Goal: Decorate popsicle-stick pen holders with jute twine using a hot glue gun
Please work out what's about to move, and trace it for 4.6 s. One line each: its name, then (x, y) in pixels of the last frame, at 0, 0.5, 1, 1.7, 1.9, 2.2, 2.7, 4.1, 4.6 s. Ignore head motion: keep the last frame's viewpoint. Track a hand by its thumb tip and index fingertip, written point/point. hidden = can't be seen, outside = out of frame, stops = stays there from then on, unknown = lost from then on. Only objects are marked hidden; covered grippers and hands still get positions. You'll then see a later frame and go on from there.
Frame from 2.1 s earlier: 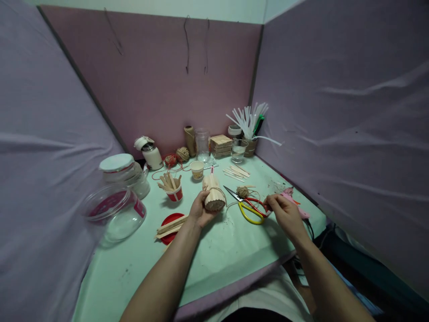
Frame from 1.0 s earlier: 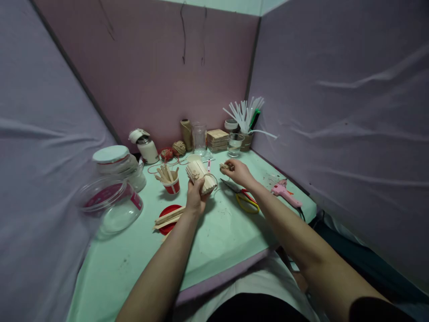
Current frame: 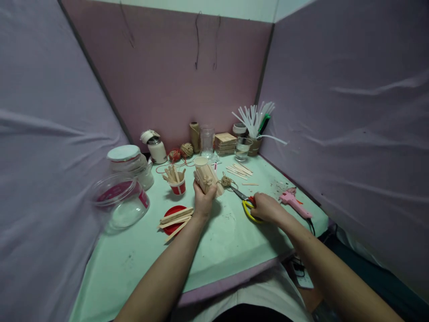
popsicle-stick pen holder: (208, 179) (207, 177) (210, 179) (217, 181) (217, 182) (218, 182) (206, 174) (218, 181) (220, 181)
red and yellow scissors: (246, 202) (264, 216) (247, 216) (246, 217) (246, 218) (246, 217) (234, 218) (239, 224) (239, 224)
left hand: (216, 184)/(202, 175) (215, 181)/(203, 175) (220, 183)/(208, 175) (224, 187)/(213, 176) (225, 188)/(213, 176) (225, 187)/(213, 176) (211, 176)/(203, 169) (224, 185)/(214, 177) (222, 186)/(218, 176)
right hand: (256, 210)/(254, 206) (259, 226)/(265, 220) (240, 221)/(246, 224) (238, 218)/(247, 222) (237, 218)/(248, 223) (239, 217)/(249, 223) (240, 223)/(242, 222) (225, 183)/(225, 183) (228, 181)/(228, 183)

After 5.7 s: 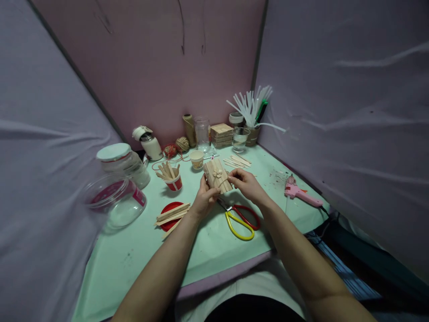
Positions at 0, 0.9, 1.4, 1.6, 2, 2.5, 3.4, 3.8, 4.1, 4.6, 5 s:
pink hot glue gun: (298, 192) (298, 192) (298, 192) (298, 192) (294, 190) (303, 179) (257, 197) stops
left hand: (221, 189)/(213, 170) (218, 188)/(217, 171) (216, 187)/(213, 171) (216, 187)/(213, 172) (215, 187)/(213, 172) (213, 181)/(212, 171) (226, 194)/(214, 169) stops
right hand: (228, 177)/(229, 179) (232, 181)/(234, 183) (253, 183)/(254, 181) (291, 187)/(290, 180) (296, 195)/(296, 191) (295, 185)/(288, 184) (255, 204)/(250, 212) (257, 203)/(251, 211) (258, 203)/(253, 212) (257, 203)/(254, 214) (254, 206)/(245, 206)

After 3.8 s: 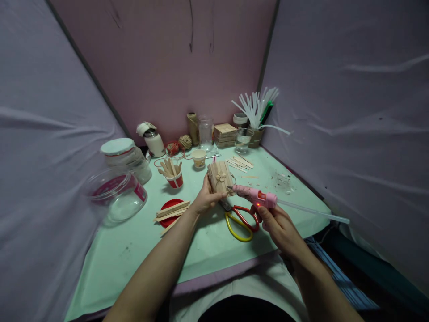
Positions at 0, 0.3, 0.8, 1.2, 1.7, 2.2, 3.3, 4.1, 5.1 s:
pink hot glue gun: (259, 199) (260, 198) (259, 198) (259, 199) (284, 191) (289, 196) stops
left hand: (227, 194)/(216, 168) (228, 194)/(215, 168) (227, 194)/(215, 167) (229, 195)/(213, 166) (227, 192)/(214, 168) (226, 189)/(215, 169) (226, 191)/(218, 170) (217, 181)/(219, 172) (225, 192)/(217, 170)
right hand: (258, 205)/(251, 212) (258, 204)/(253, 213) (258, 205)/(254, 216) (255, 207)/(245, 206) (286, 194)/(287, 195) (242, 186)/(240, 184) (233, 181)/(233, 183) (235, 176)/(236, 179) (231, 184)/(234, 179)

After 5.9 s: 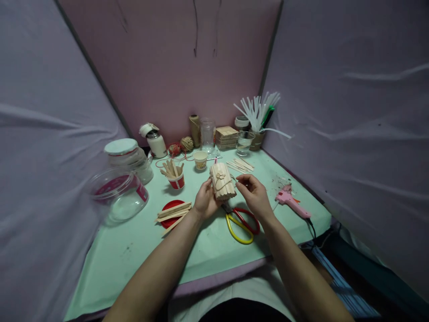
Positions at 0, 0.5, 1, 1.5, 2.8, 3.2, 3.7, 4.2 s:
popsicle-stick pen holder: (222, 182) (217, 179) (213, 176) (214, 176) (217, 178) (220, 180) (228, 184) (229, 185)
left hand: (215, 177)/(224, 173) (216, 178)/(213, 172) (219, 181)/(207, 172) (223, 185)/(206, 173) (217, 177)/(211, 172) (217, 177)/(217, 173) (221, 182)/(227, 179) (227, 189)/(228, 178)
right hand: (236, 182)/(237, 180) (234, 187)/(233, 188) (229, 187)/(230, 188) (229, 185)/(228, 188) (233, 187)/(227, 188) (235, 187)/(233, 189) (238, 186)/(238, 189) (244, 183)/(241, 188)

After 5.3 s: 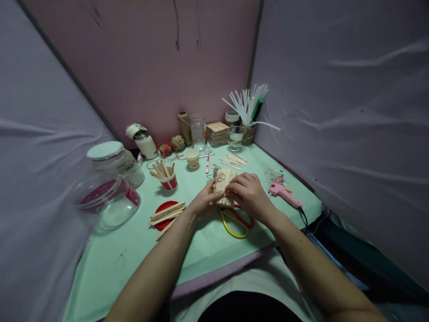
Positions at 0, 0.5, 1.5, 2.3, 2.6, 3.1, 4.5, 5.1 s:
popsicle-stick pen holder: (225, 187) (226, 188) (221, 180) (215, 176) (214, 177) (214, 177) (215, 177) (220, 179)
pink hot glue gun: (282, 191) (282, 191) (279, 190) (278, 185) (259, 194) (255, 196) (252, 197) (281, 188)
left hand: (226, 192)/(224, 177) (226, 198)/(226, 178) (220, 191)/(214, 169) (223, 192)/(207, 163) (223, 192)/(206, 163) (224, 193)/(206, 163) (225, 193)/(206, 163) (222, 190)/(211, 167)
right hand: (225, 191)/(225, 192) (226, 194)/(225, 195) (282, 194)/(290, 193) (281, 190)/(271, 196) (264, 203)/(256, 210) (259, 203)/(254, 212) (253, 205)/(245, 207) (282, 191)/(288, 187)

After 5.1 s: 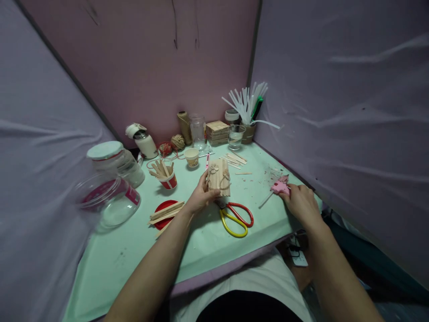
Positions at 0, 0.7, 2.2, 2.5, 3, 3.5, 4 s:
popsicle-stick pen holder: (219, 178) (226, 190) (229, 191) stops
left hand: (221, 190)/(211, 167) (226, 202)/(227, 175) (227, 199)/(229, 178) (228, 198)/(231, 179) (229, 202)/(231, 180) (230, 202)/(232, 181) (225, 190)/(232, 180)
right hand: (282, 191)/(288, 186) (232, 200)/(230, 198) (234, 196)/(233, 196) (231, 196)/(233, 199) (231, 198)/(232, 201) (233, 198)/(232, 201) (244, 198)/(240, 196)

